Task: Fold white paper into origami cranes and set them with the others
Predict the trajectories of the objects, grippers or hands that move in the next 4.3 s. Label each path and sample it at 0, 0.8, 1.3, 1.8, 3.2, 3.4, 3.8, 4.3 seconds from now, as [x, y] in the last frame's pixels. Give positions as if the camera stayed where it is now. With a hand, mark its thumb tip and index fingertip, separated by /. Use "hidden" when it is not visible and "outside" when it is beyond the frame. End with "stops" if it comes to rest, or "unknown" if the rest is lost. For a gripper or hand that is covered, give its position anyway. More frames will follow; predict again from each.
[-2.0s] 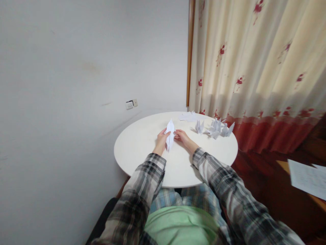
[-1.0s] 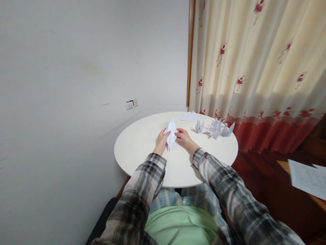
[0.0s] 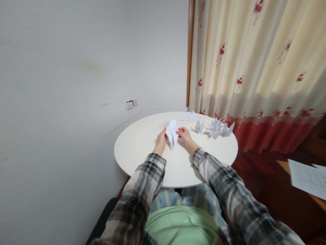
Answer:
white creased origami paper: [172, 133] [173, 135] [174, 138] [173, 137] [174, 127] [175, 127] [174, 126] [172, 128]
left hand: [167, 127]/[168, 131] [174, 132]/[171, 131] [176, 134]/[173, 132] [171, 129]/[170, 132] [165, 130]/[165, 129] [168, 128]/[167, 128] [172, 129]/[168, 127] [173, 135]/[179, 133]
right hand: [174, 132]/[179, 130] [175, 133]/[176, 132] [175, 127]/[177, 133] [176, 128]/[177, 130] [185, 127]/[186, 128] [186, 127]/[187, 128] [184, 127]/[186, 128] [177, 126]/[182, 122]

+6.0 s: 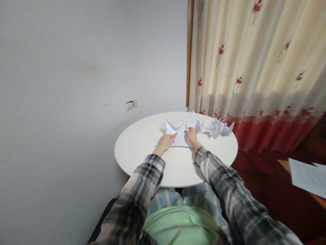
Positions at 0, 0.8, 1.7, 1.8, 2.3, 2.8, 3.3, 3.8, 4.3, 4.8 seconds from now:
white creased origami paper: [177, 135] [172, 140] [171, 144] [171, 144] [173, 143] [156, 136] [149, 135] [137, 138] stops
white origami crane paper: [200, 127] [200, 127] [200, 127] [200, 127] [200, 127] [199, 126] [199, 125] [195, 125] [175, 126] [172, 126]
left hand: [176, 136]/[173, 144] [171, 139]/[170, 138] [170, 139]/[169, 136] [170, 139]/[166, 136] [170, 142]/[169, 139] [162, 138]/[161, 137] [163, 138]/[158, 138] [156, 137]/[148, 136] [165, 130]/[167, 130] [172, 131]/[172, 129]

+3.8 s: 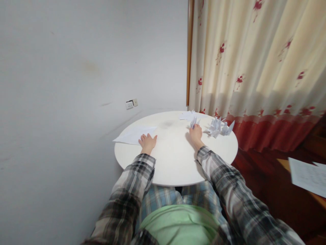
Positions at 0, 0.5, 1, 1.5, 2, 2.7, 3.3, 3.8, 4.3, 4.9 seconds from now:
white origami crane paper: [194, 123] [174, 124] [170, 124] [174, 127] [173, 130] [167, 134] [172, 133] stops
left hand: [155, 135]/[147, 134] [164, 128]/[165, 128] [171, 129]/[171, 127] [174, 131]/[173, 127] [171, 126]/[173, 128] [172, 128]/[168, 131] [174, 129]/[172, 131] [172, 130]/[171, 128] [174, 130]/[174, 133] [173, 130]/[171, 132]
right hand: [193, 128]/[192, 126] [178, 127]/[175, 126] [173, 130]/[171, 125] [173, 129]/[176, 118] [173, 128]/[176, 121] [170, 132]/[172, 127] [174, 127]/[176, 128] [175, 127]/[179, 127] [173, 129]/[177, 129] [176, 128]/[178, 127]

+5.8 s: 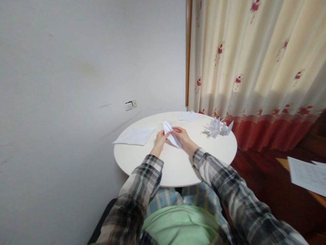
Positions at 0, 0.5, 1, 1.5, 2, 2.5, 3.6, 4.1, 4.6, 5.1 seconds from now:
white origami crane paper: [171, 134] [171, 133] [171, 133] [173, 134] [174, 133] [173, 132] [172, 132] [173, 130] stops
right hand: [171, 132]/[172, 129] [170, 135]/[171, 130] [171, 131]/[170, 130] [176, 129]/[176, 127] [177, 131]/[176, 128] [177, 130]/[177, 127] [177, 130]/[178, 131] stops

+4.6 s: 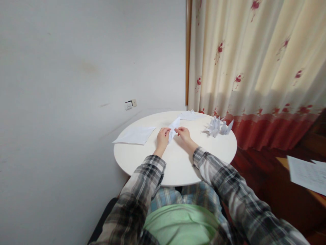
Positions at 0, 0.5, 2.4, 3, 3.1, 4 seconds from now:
left hand: [169, 131]/[171, 131] [171, 132]/[172, 130] [170, 132]/[167, 130] stops

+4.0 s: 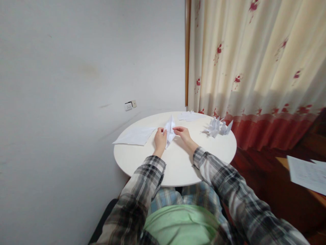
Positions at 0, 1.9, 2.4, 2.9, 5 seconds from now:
right hand: [173, 132]/[174, 129] [175, 127]/[177, 131] [175, 129]/[175, 127] [173, 134]/[173, 129] [180, 127]/[182, 125]

